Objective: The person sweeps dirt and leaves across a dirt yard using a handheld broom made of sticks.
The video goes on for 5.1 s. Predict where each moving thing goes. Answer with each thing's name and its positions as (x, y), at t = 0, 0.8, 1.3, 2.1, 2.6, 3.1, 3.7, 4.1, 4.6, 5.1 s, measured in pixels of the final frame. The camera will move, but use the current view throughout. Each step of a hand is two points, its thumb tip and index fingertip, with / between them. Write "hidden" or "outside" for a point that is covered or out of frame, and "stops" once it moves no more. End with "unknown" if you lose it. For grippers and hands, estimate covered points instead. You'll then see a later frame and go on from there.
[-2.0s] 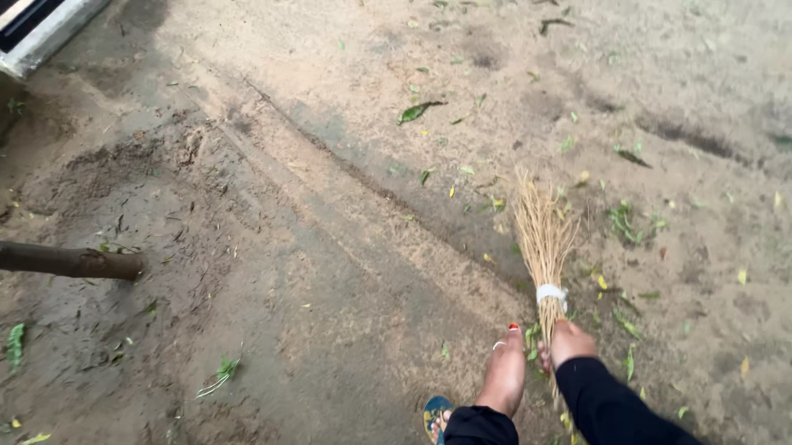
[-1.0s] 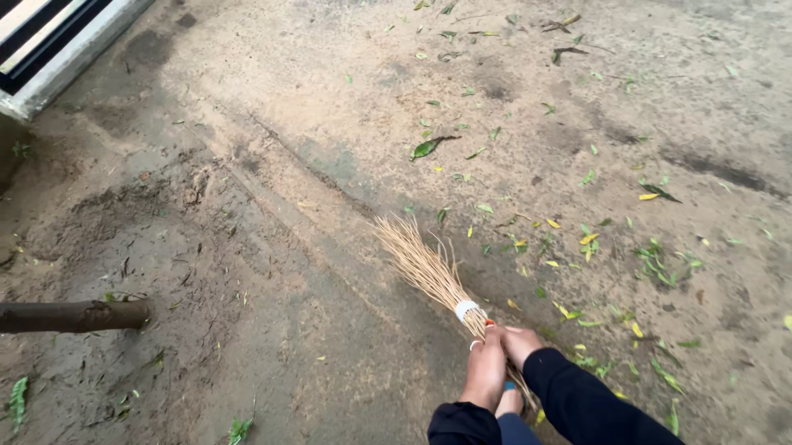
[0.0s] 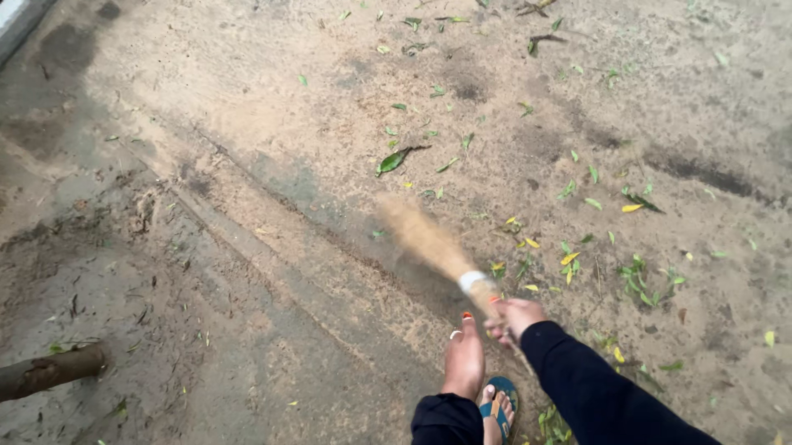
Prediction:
stick broom with white binding: (460, 271) (517, 218) (440, 210) (451, 165) (397, 158) (493, 111) (479, 109) (411, 92) (453, 53) (463, 25)
left hand: (468, 318)/(480, 338) (488, 262)/(495, 278) (452, 228)/(473, 239) (441, 196)/(455, 212) (405, 192)/(415, 199) (468, 142)/(480, 150) (462, 136)/(471, 150) (432, 107)/(445, 112) (444, 71)/(461, 84) (447, 47)/(451, 58)
right hand: (501, 305)/(496, 306) (528, 251)/(522, 261) (467, 239)/(463, 244) (458, 206)/(459, 211) (411, 198)/(412, 204) (483, 157)/(484, 160) (476, 150)/(472, 156) (433, 124)/(431, 129) (455, 100)/(456, 101) (455, 60)/(456, 66)

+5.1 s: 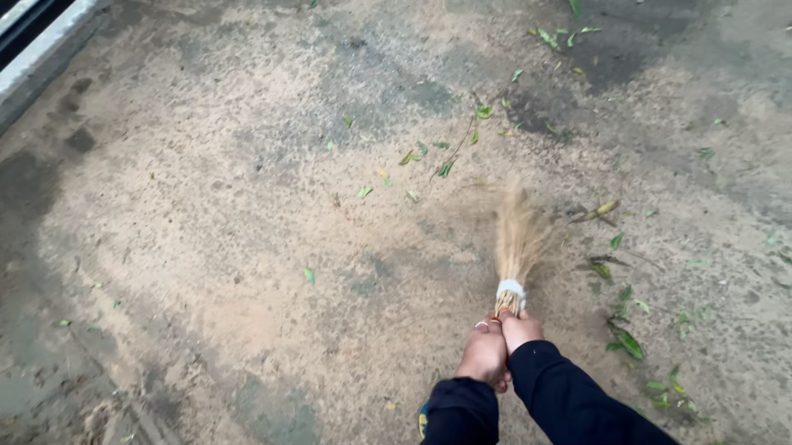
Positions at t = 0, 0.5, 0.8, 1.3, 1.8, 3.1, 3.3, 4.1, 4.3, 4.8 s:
stick broom with white binding: (514, 278) (391, 269) (489, 229) (433, 214) (477, 166) (571, 117) (478, 115) (467, 91) (499, 89) (530, 47)
left hand: (497, 326)/(499, 326) (410, 289)/(431, 294) (477, 244)/(500, 257) (450, 223)/(470, 238) (498, 180)/(504, 192) (520, 109)/(524, 133) (505, 98)/(507, 119) (508, 74)/(508, 95) (527, 61)/(537, 85) (552, 32)/(552, 59)
right hand: (501, 316)/(500, 315) (424, 286)/(424, 297) (498, 258)/(495, 271) (459, 243)/(455, 253) (494, 210)/(487, 217) (562, 145)/(554, 156) (504, 141)/(498, 148) (498, 109)/(490, 117) (520, 106)/(519, 121) (548, 75)/(539, 84)

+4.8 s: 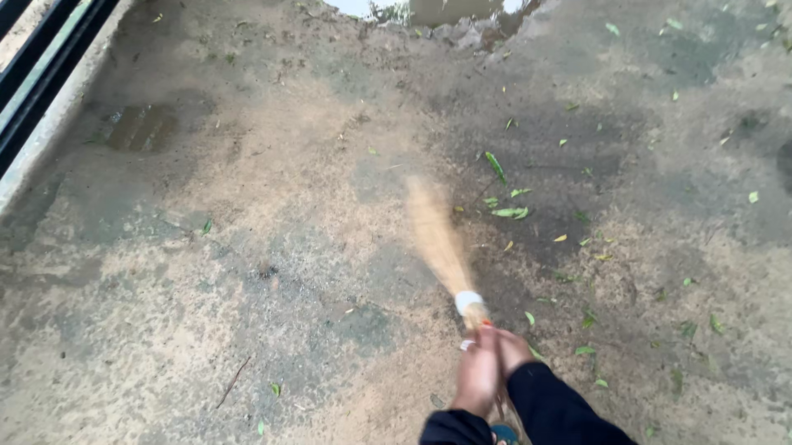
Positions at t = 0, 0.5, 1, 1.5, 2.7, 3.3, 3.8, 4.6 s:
stick broom with white binding: (462, 286) (574, 273) (487, 232) (460, 206) (582, 124) (567, 118) (505, 103) (578, 55)
left hand: (483, 329)/(492, 340) (520, 288)/(522, 309) (495, 241)/(513, 264) (491, 200)/(491, 216) (549, 115)/(550, 137) (551, 114)/(549, 135) (543, 71)/(546, 88) (561, 44)/(564, 67)
right hand: (491, 329)/(484, 333) (569, 303)/(560, 313) (515, 260)/(511, 269) (495, 231)/(486, 238) (573, 149)/(565, 160) (576, 140)/(569, 150) (537, 116)/(527, 127) (584, 72)/(578, 83)

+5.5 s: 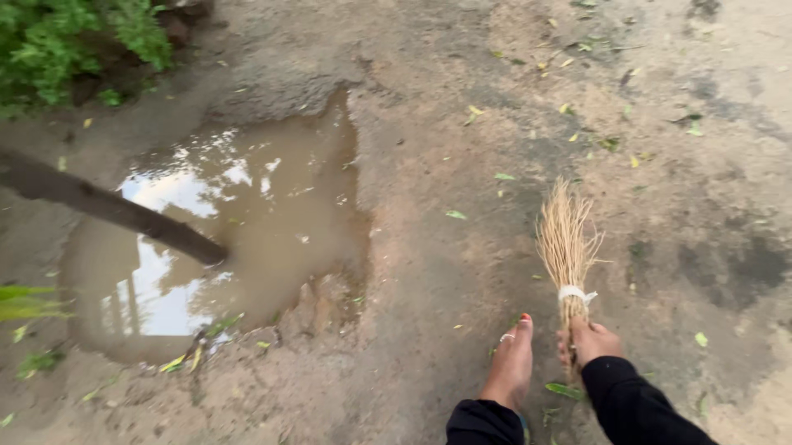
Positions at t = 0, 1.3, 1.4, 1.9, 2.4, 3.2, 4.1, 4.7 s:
stick broom with white binding: (570, 278) (485, 230) (494, 227) (441, 198) (526, 179) (490, 154) (492, 145) (511, 124)
left hand: (522, 318)/(529, 322) (504, 256)/(512, 261) (503, 250)/(514, 256) (463, 217)/(481, 232) (496, 222)/(506, 223) (516, 171)/(514, 179) (525, 133)/(531, 156) (540, 115)/(545, 138)
right hand: (570, 319)/(564, 328) (513, 252)/(506, 264) (511, 248)/(504, 258) (465, 222)/(466, 238) (512, 222)/(522, 232) (511, 195)/(506, 201) (518, 175)/(519, 181) (533, 147)/(529, 157)

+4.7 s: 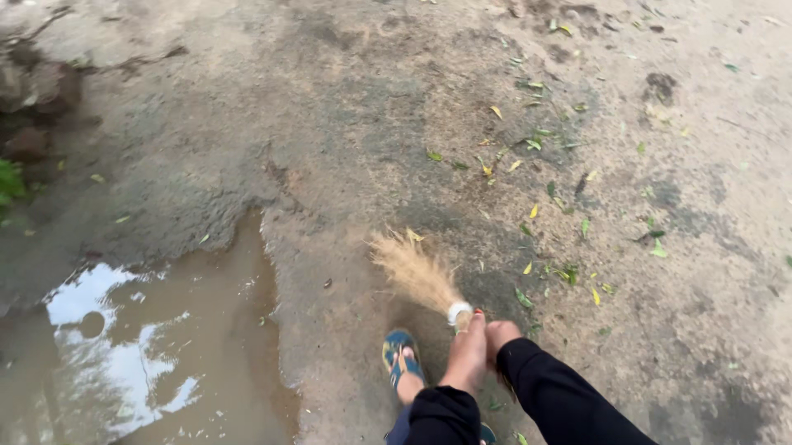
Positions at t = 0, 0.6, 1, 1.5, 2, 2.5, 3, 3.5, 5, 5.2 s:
stick broom with white binding: (447, 302) (418, 241) (530, 210) (450, 213) (451, 165) (582, 143) (502, 140) (505, 105) (557, 13) outside
left hand: (478, 313)/(488, 332) (457, 252)/(467, 276) (501, 223)/(513, 237) (460, 216)/(474, 232) (478, 177)/(488, 192) (538, 133)/(542, 152) (520, 135)/(526, 148) (538, 122)/(534, 132) (563, 29)/(565, 51) (538, 9)/(537, 21)
right hand: (476, 326)/(473, 333) (451, 284)/(447, 285) (524, 245)/(521, 257) (475, 238)/(476, 245) (472, 204)/(464, 211) (572, 172)/(566, 183) (521, 164)/(517, 173) (525, 145)/(520, 149) (569, 51)/(560, 56) (537, 33)/(529, 36)

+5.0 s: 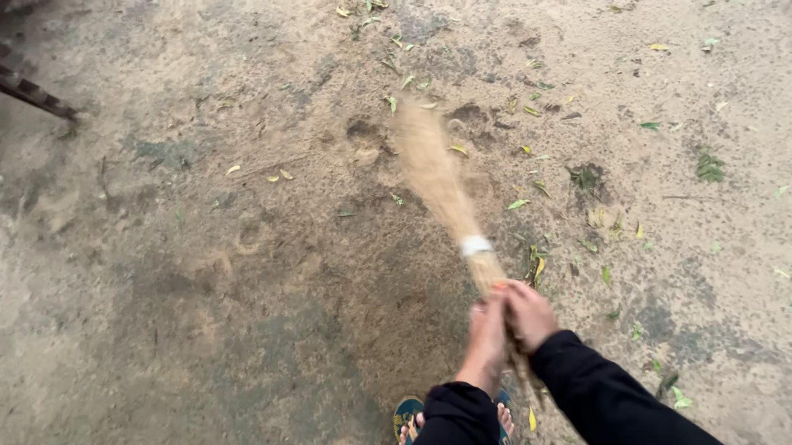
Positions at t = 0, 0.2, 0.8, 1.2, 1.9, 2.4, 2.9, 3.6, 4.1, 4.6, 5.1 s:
stick broom with white binding: (468, 230) (411, 220) (331, 235) (344, 225) (348, 216) (348, 207) (369, 191) (351, 195) (391, 193) (403, 194) (397, 190)
left hand: (494, 285)/(503, 290) (447, 263)/(450, 265) (360, 255)/(365, 254) (359, 236)/(371, 237) (372, 228)/(370, 235) (373, 225)/(348, 222) (366, 211)/(364, 199) (349, 217)/(347, 203) (380, 209)/(390, 205) (410, 219)/(419, 221) (409, 214)/(425, 216)
right hand: (507, 284)/(496, 281) (455, 269)/(445, 267) (370, 257)/(368, 269) (366, 238)/(360, 249) (378, 222)/(372, 232) (382, 218)/(372, 227) (372, 214)/(376, 216) (357, 224)/(366, 221) (389, 211)/(395, 218) (419, 206)/(420, 211) (419, 204)/(417, 207)

